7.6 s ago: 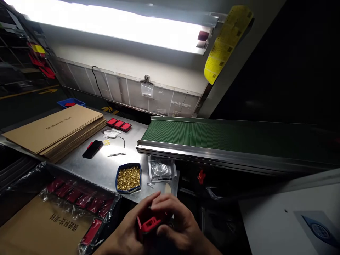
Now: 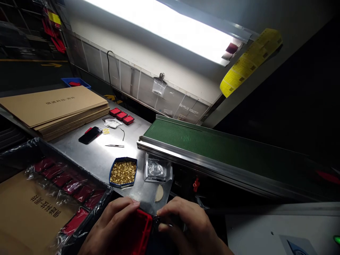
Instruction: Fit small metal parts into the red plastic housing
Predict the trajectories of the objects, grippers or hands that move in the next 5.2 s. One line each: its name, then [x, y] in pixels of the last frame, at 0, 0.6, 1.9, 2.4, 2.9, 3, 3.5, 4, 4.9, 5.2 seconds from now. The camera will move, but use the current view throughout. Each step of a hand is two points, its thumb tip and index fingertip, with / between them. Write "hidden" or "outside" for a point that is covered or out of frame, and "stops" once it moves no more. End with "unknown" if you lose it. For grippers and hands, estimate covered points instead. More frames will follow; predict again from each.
red and black plastic housing: [137, 232] [129, 229] hidden hidden outside outside outside outside outside outside
small metal clippers: [158, 220] [169, 219] [150, 208] [145, 197] [135, 200] [122, 209] [97, 242] [100, 246] [108, 244] [106, 252]
left hand: outside/[136, 207] outside/[134, 200] unknown
right hand: [162, 228]/[158, 217] [170, 234]/[166, 214] [151, 212]/[150, 208] [145, 203]/[147, 199] [133, 203]/[134, 204] [121, 215]/[122, 213] [97, 254]/[98, 248] [102, 252]/outside [112, 251]/[109, 250] outside/[108, 249]

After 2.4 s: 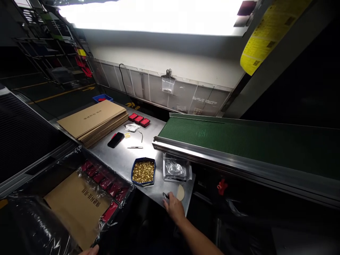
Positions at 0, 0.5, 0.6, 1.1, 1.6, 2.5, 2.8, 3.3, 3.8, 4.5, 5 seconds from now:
red and black plastic housing: hidden outside [115, 253] [117, 247] [120, 254] outside outside outside outside [128, 254] [145, 244]
small metal clippers: [166, 196] [153, 199] [139, 207] [116, 234] [118, 239] [123, 238] [121, 245] [124, 246] [125, 249] [129, 242] [150, 206]
right hand: [166, 202]/[167, 199] [151, 202]/[153, 203] [137, 212]/[139, 210] [116, 246]/[117, 240] [119, 245]/[120, 251] [126, 245]/[125, 244] [121, 253]/[124, 243] [126, 248]/[126, 243] [127, 254]/[127, 246] outside/[131, 248] [154, 201]/[150, 215]

